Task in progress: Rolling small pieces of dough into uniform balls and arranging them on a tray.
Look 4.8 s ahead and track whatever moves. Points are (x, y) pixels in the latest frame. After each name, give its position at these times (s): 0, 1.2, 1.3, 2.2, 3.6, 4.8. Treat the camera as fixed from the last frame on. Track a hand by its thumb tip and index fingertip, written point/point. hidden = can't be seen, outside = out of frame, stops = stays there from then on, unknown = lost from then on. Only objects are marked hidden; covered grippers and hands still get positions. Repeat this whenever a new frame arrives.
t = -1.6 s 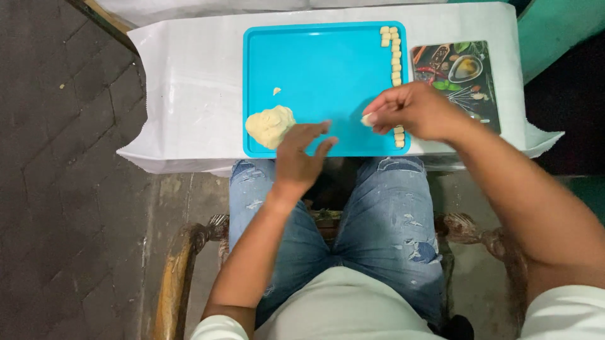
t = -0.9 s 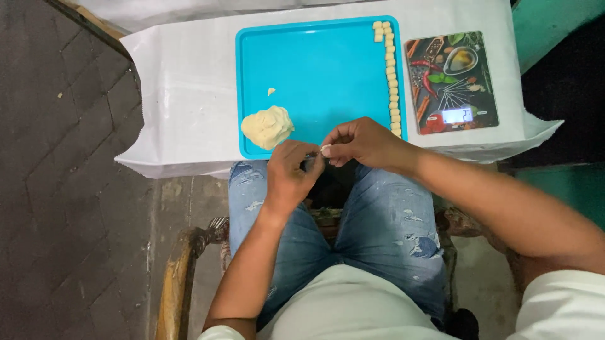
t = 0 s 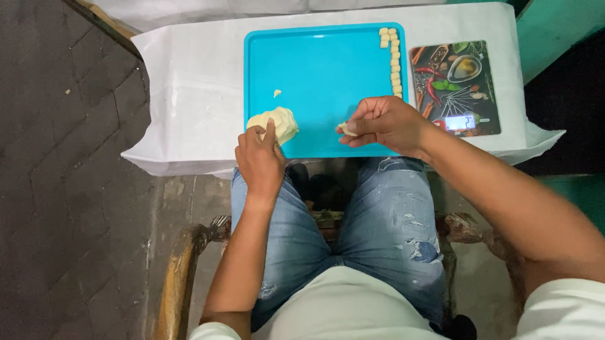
left hand: (270, 139)/(271, 123) (311, 114)/(349, 101) (308, 113)/(349, 101) (300, 111)/(361, 91) (318, 126)/(374, 113) (308, 123)/(376, 108)
right hand: (348, 128)/(347, 125) (322, 150)/(319, 145) (326, 150)/(320, 145) (298, 218)/(288, 146) (323, 190)/(313, 100) (331, 184)/(321, 93)

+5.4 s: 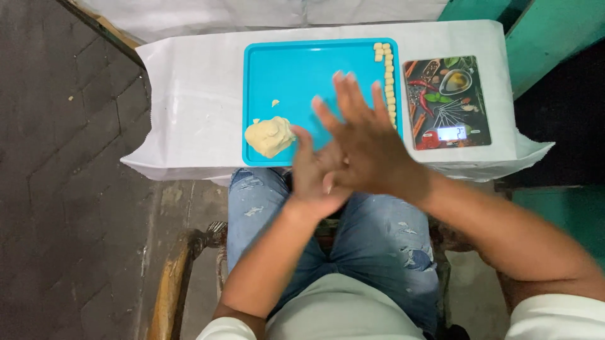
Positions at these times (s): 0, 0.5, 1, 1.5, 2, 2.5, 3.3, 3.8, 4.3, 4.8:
left hand: (294, 125)/(362, 110) (278, 116)/(349, 94) (309, 128)/(373, 111) (316, 126)/(376, 116) (320, 131)/(383, 121) (292, 128)/(362, 107) (325, 134)/(391, 121) (286, 122)/(357, 104) (302, 197)/(312, 139) (314, 182)/(337, 116)
right hand: (323, 190)/(313, 107) (312, 225)/(291, 145) (308, 250)/(282, 163) (317, 235)/(299, 132) (331, 184)/(326, 93) (325, 194)/(315, 109) (333, 160)/(333, 85) (321, 216)/(301, 133) (320, 223)/(305, 137) (330, 230)/(302, 130)

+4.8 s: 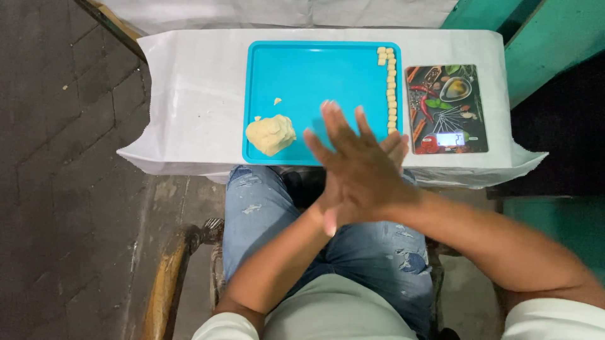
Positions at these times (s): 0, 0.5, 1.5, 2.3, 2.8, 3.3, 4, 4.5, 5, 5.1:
left hand: (319, 181)/(344, 117) (332, 136)/(398, 127) (320, 164)/(357, 125) (341, 183)/(351, 127) (306, 123)/(379, 113) (287, 121)/(357, 104) (286, 123)/(358, 109) (308, 240)/(289, 158) (331, 148)/(381, 121) (315, 186)/(338, 121)
right hand: (335, 229)/(311, 129) (345, 176)/(340, 92) (333, 215)/(319, 124) (333, 215)/(318, 119) (331, 207)/(324, 107) (316, 233)/(303, 146) (321, 219)/(306, 135) (322, 227)/(306, 136) (330, 180)/(324, 108) (327, 227)/(307, 130)

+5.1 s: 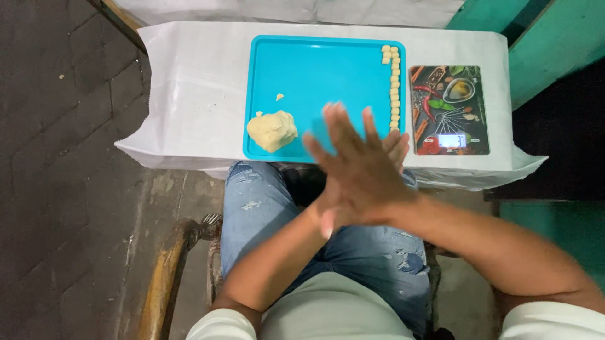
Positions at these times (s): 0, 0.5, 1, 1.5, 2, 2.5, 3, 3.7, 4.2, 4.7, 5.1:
left hand: (319, 184)/(343, 120) (327, 136)/(393, 127) (292, 119)/(360, 103) (307, 123)/(371, 108) (339, 147)/(374, 128) (314, 134)/(390, 124) (284, 123)/(360, 106) (288, 121)/(366, 106) (303, 128)/(363, 106) (321, 231)/(306, 138) (323, 142)/(393, 135)
right hand: (331, 226)/(313, 127) (342, 172)/(339, 92) (327, 212)/(315, 126) (317, 243)/(299, 154) (335, 177)/(326, 117) (337, 182)/(336, 98) (319, 224)/(306, 126) (325, 218)/(314, 121) (321, 243)/(299, 150) (403, 151)/(357, 123) (337, 189)/(334, 108)

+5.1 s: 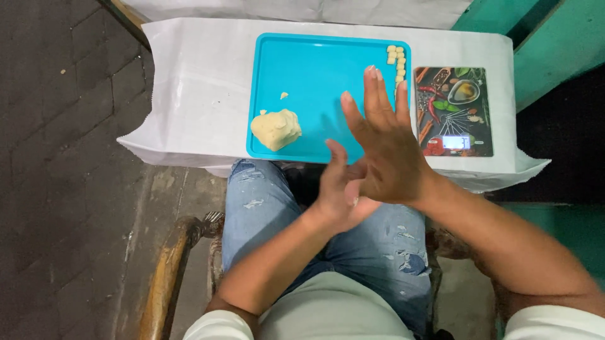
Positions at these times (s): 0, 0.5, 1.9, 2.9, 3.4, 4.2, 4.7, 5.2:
small dough piece: hidden hidden (368, 164) (345, 146) (345, 147) hidden hidden (349, 167)
left hand: (328, 139)/(400, 133) (303, 127)/(374, 106) (348, 137)/(379, 119) (334, 145)/(364, 146) (342, 146)/(358, 143) (356, 159)/(357, 152) (349, 164)/(355, 161) (352, 171)/(354, 167)
right hand: (344, 187)/(342, 104) (338, 222)/(320, 124) (400, 148)/(402, 68) (345, 145)/(336, 141) (345, 146)/(335, 138) (350, 152)/(333, 146) (339, 169)/(325, 156) (344, 173)/(341, 165)

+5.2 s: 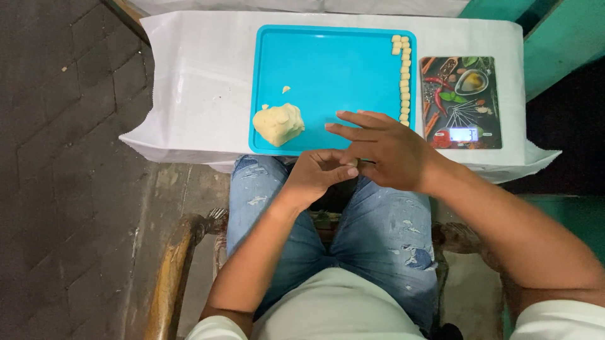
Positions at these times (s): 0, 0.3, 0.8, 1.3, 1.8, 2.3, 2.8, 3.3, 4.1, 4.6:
small dough piece: (353, 163) (354, 166) (354, 167) (358, 171) (360, 170) (357, 163) (397, 63) stops
left hand: (356, 167)/(358, 164) (358, 172)/(360, 165) (361, 176)/(363, 169) (363, 176)/(365, 170) (363, 177)/(363, 173) (361, 172)/(361, 163) (354, 172)/(358, 158) stops
right hand: (348, 169)/(344, 162) (353, 169)/(343, 165) (354, 178)/(342, 165) (358, 177)/(345, 170) (358, 180)/(352, 171) (358, 169)/(352, 161) (398, 65)/(399, 53) (399, 56)/(399, 50) (401, 53)/(396, 56) (392, 56)/(400, 55)

